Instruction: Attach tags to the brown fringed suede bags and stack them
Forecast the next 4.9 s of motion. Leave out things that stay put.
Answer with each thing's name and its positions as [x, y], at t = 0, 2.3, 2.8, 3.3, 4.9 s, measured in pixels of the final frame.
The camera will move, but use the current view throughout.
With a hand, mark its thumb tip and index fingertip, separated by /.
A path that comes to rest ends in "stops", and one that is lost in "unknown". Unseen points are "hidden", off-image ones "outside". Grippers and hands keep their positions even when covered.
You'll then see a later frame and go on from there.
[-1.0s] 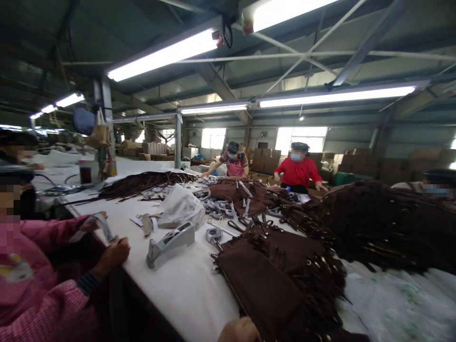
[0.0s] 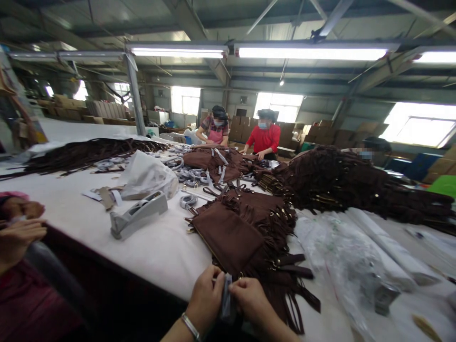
right hand: [229, 287]/[231, 296] [376, 264]/[377, 272] [399, 293]/[399, 300] [351, 297]/[347, 300] [224, 296]/[220, 300]

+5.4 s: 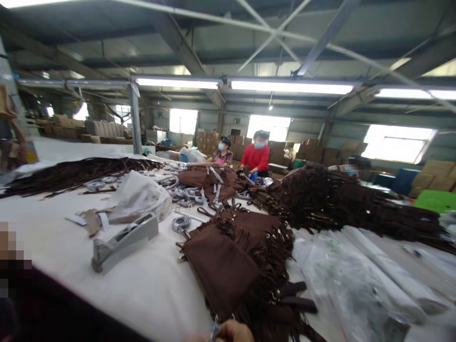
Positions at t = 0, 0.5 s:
right hand: [217, 324]/[212, 330] [221, 335]/[215, 341]

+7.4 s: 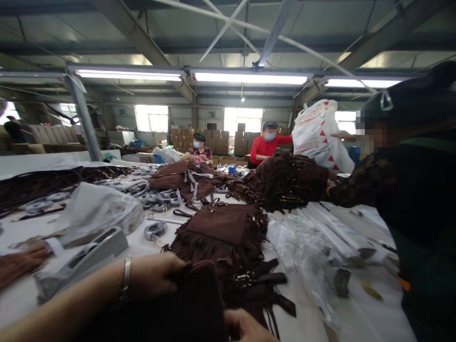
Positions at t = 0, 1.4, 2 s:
brown fringed suede bag: [182, 304] [206, 249] [208, 251]
left hand: [176, 286]/[191, 288] [207, 293]/[203, 298] [224, 298]/[218, 315]

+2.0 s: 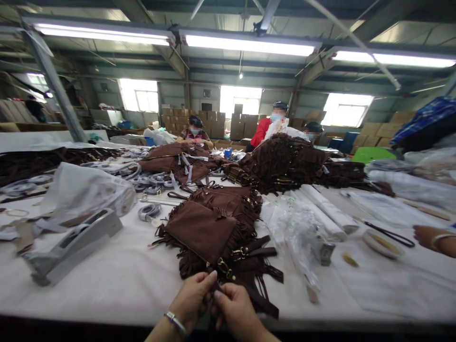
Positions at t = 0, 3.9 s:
right hand: [212, 289]/[213, 302] [355, 254]/[352, 254]

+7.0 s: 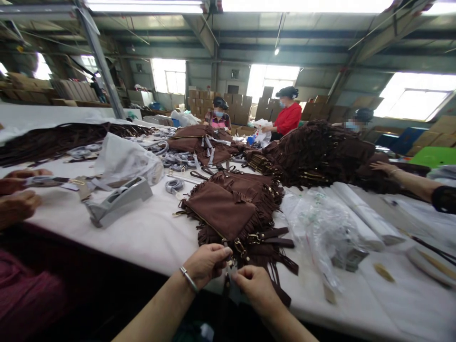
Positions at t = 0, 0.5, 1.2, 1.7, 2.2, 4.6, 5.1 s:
small grey-white paper tag: [232, 277] [232, 282] [234, 285] [228, 270] [222, 260] hidden hidden
left hand: [233, 250]/[229, 255] [233, 250]/[226, 259] [236, 255]/[227, 264] [222, 238]/[221, 251] [225, 240]/[221, 248] unknown
right hand: [233, 274]/[234, 284] [233, 278]/[233, 287] [234, 271]/[231, 280] [225, 254]/[227, 266] [222, 244]/[226, 257] unknown

